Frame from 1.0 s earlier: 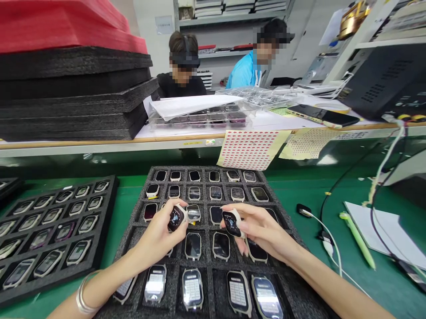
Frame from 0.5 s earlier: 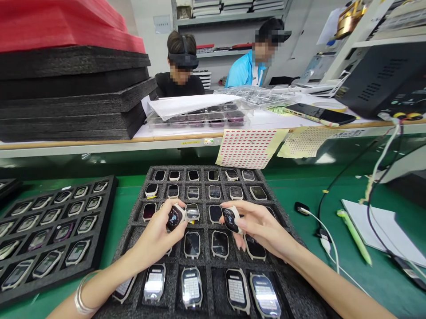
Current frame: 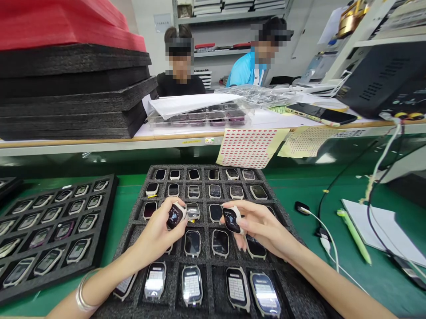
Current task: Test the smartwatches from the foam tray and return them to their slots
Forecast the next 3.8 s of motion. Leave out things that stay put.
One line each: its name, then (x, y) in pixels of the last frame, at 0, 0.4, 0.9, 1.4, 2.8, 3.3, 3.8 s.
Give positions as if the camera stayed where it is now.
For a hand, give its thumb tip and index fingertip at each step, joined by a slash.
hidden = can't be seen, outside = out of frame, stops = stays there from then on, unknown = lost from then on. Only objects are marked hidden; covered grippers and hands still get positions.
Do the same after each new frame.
silver smartwatch: (175, 215) (187, 216) (193, 225) (192, 226) (138, 238) (132, 230) (132, 230)
silver smartwatch: (232, 219) (228, 218) (230, 223) (232, 229) (299, 293) stops
silver smartwatch: hidden hidden (288, 242) (288, 242) (295, 233) (253, 218) (217, 205)
silver smartwatch: hidden (165, 244) (165, 244) (165, 244) (165, 244) (162, 234) (177, 200)
left hand: (184, 218)/(185, 206) (189, 220)/(192, 203) (190, 227)/(200, 211) (194, 233)/(200, 212) (147, 249)/(149, 227) (173, 233)/(162, 228) (185, 185)/(193, 185)
right hand: (237, 218)/(223, 204) (231, 218)/(218, 204) (232, 222)/(217, 201) (232, 249)/(219, 206) (283, 226)/(283, 225) unknown

